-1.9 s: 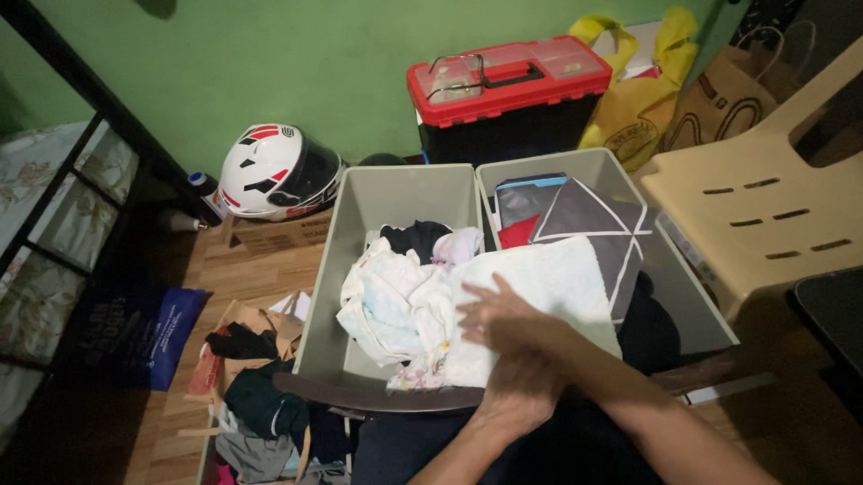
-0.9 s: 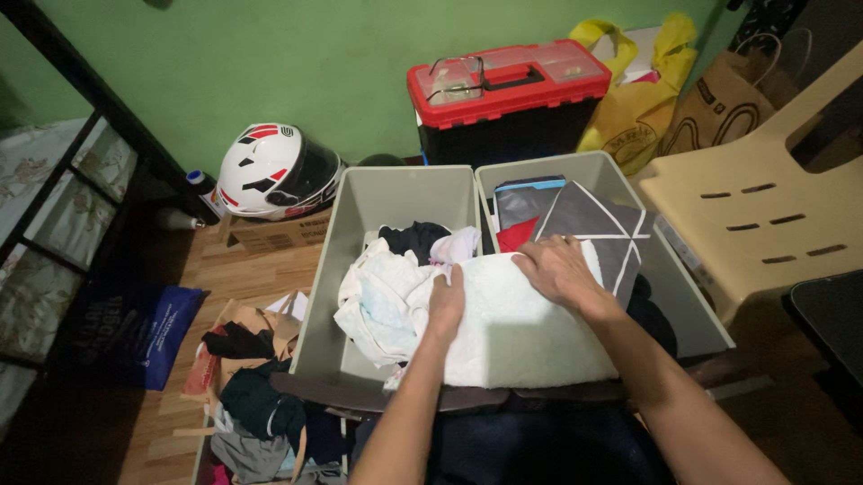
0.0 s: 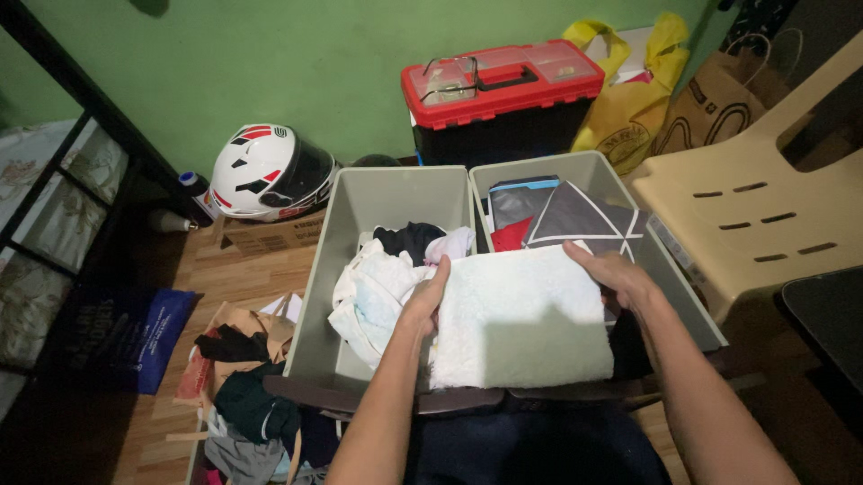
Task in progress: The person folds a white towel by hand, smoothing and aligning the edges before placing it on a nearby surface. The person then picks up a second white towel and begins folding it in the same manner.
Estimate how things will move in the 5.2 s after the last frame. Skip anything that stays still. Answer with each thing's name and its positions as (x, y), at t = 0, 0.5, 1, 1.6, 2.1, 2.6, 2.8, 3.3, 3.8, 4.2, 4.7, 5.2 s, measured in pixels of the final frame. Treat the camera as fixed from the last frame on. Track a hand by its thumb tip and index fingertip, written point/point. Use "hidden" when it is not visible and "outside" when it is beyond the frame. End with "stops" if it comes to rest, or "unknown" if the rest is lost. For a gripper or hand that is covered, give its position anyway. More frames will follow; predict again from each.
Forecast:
left hand: (449, 261)/(462, 278) (458, 260)/(455, 240) (569, 321)/(545, 261) (566, 332)/(544, 275) (576, 366)/(564, 319) (508, 345)/(487, 307) (468, 318)/(444, 305) (446, 306)/(436, 314) (499, 283)/(480, 249) (543, 300)/(520, 260) (512, 293)/(495, 259) (509, 292)/(489, 260)
right hand: (564, 248)/(583, 270) (577, 246)/(571, 249) (584, 249)/(572, 260) (585, 320)/(571, 332) (578, 305)/(561, 313) (581, 315)/(569, 310) (583, 315)/(568, 313) (589, 304)/(591, 306) (579, 260)/(601, 264) (575, 250)/(581, 261) (523, 283)/(524, 262) (550, 271)/(569, 243)

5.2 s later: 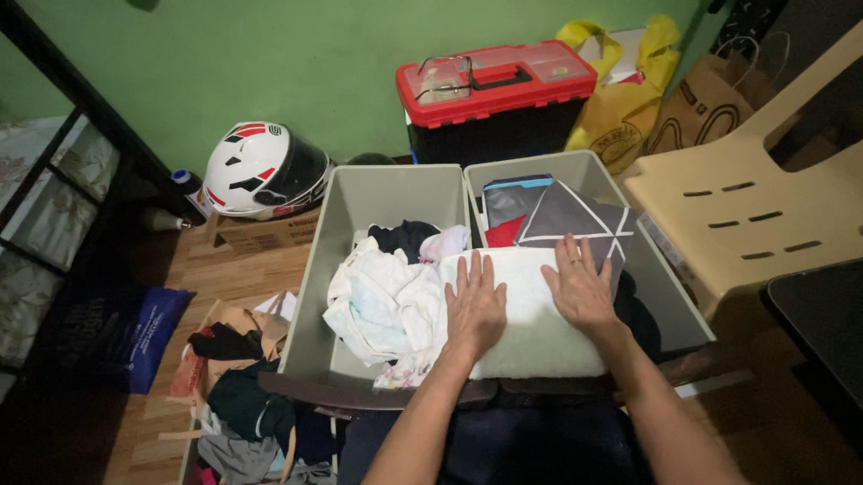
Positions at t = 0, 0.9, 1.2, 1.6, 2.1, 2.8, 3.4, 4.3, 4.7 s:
folded white towel: (522, 313) (517, 310) (518, 307) (518, 310) (514, 309) (523, 307) (519, 304) (521, 330) (525, 334)
left hand: (504, 288)/(484, 257) (524, 347)/(490, 310) (525, 350)/(495, 316) (524, 350)/(492, 311) (513, 338)/(495, 303) (476, 281)/(452, 274) (456, 256)/(460, 254) (438, 390)/(453, 367) (489, 377)/(485, 352)
right hand: (544, 267)/(563, 239) (467, 280)/(453, 267) (446, 295)/(448, 296) (460, 272)/(455, 253) (511, 316)/(509, 279) (551, 282)/(580, 253) (574, 253)/(570, 256) (596, 402)/(583, 365) (513, 383)/(512, 347)

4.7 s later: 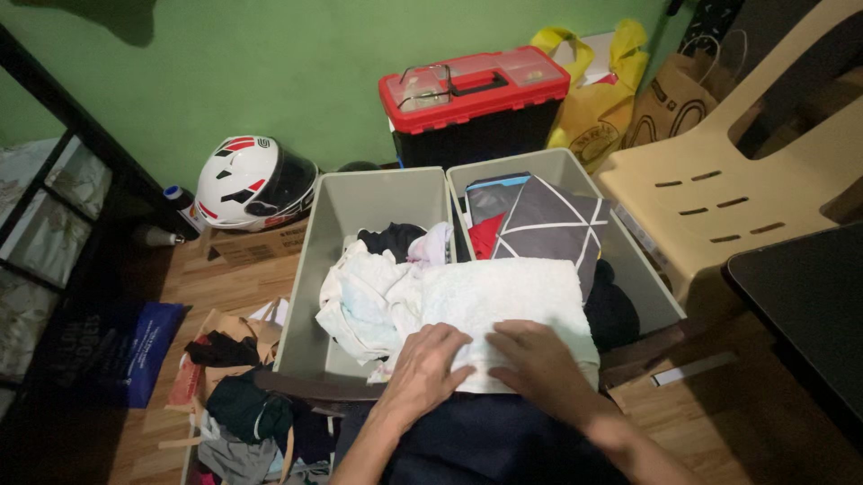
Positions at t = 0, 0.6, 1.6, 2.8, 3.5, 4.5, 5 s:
left hand: (472, 368)/(467, 344) (462, 382)/(467, 359) (464, 376)/(463, 369) (458, 371)/(457, 358) (457, 364)/(459, 350) (460, 343)/(458, 332) (465, 338)/(461, 308)
right hand: (495, 374)/(493, 339) (491, 355)/(487, 347) (486, 387)/(481, 368) (485, 378)/(483, 352) (486, 361)/(484, 346) (487, 339)/(486, 335) (487, 324)/(484, 324)

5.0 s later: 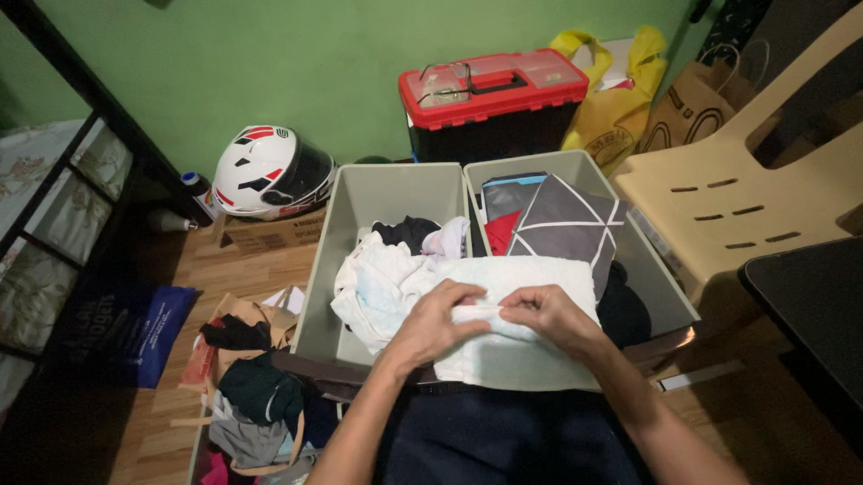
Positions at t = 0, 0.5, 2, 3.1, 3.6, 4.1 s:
folded white towel: (519, 322) (516, 318) (524, 324) (691, 289) outside outside
left hand: (485, 327)/(481, 298) (477, 354)/(484, 343) (479, 292)/(438, 291) (601, 270)/(599, 254) (847, 349)/(815, 303) outside/(858, 335)
right hand: (504, 316)/(501, 316) (549, 369)/(539, 346) (562, 303)/(581, 300) (749, 249)/(753, 247) outside outside

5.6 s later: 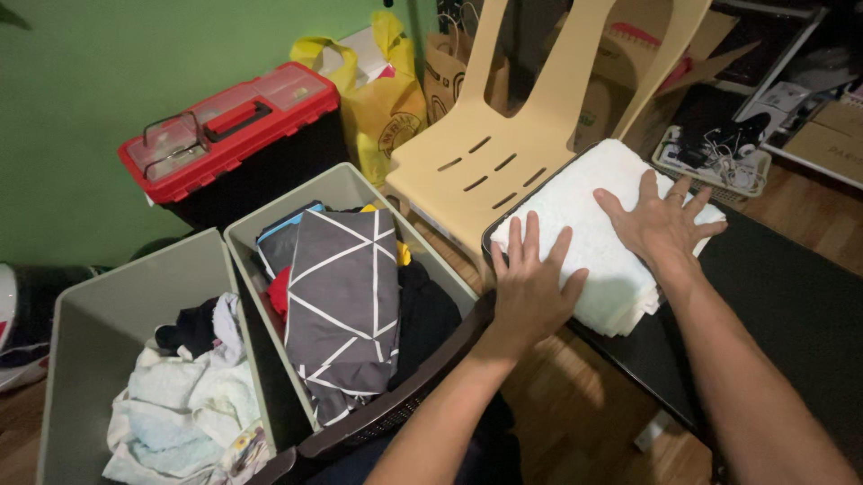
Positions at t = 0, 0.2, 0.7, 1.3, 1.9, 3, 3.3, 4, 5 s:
folded white towel: (607, 234) (605, 238) (600, 240) (418, 284) stops
white towel with pale blue patches: (182, 424) (182, 424) (182, 424) (182, 424) (182, 424) (185, 405) (181, 403) (176, 398) (214, 351)
left hand: (586, 272)/(567, 228) (588, 277)/(565, 233) (588, 289)/(565, 242) (450, 308)/(428, 263) (235, 398)/(216, 367) (194, 394)/(179, 404) (187, 399)/(160, 411) (175, 397)/(173, 392) (222, 426)/(166, 410)
right hand: (596, 196)/(647, 175) (599, 198)/(654, 179) (568, 219)/(604, 192) (441, 254)/(444, 233) (249, 390)/(248, 372) (207, 429)/(197, 392) (211, 434)/(203, 393) (199, 399)/(203, 383) (269, 273)/(261, 267)

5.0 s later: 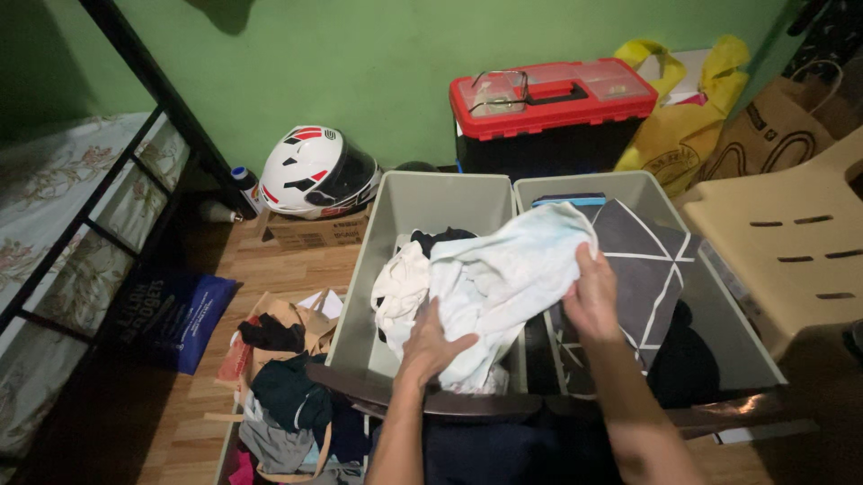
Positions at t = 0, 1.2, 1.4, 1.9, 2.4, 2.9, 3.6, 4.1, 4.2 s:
white towel with pale blue patches: (502, 280) (566, 313) (566, 314) (560, 297) (575, 285) (576, 291) (577, 316) (572, 322) (569, 323)
left hand: (475, 342)/(433, 301) (458, 312)/(448, 290) (489, 308)/(482, 286) (467, 293)/(464, 283) (486, 266)/(480, 247) (521, 324)/(518, 304) (556, 325)/(546, 302) (525, 313)/(506, 307) (519, 317)/(505, 315)
right hand: (584, 243)/(568, 233) (508, 351)/(522, 323) (495, 333)/(498, 304) (567, 321)/(569, 304) (704, 284)/(697, 269) (602, 329)/(610, 307) (606, 324)/(582, 306) (627, 303)/(595, 293) (630, 309)/(602, 300)

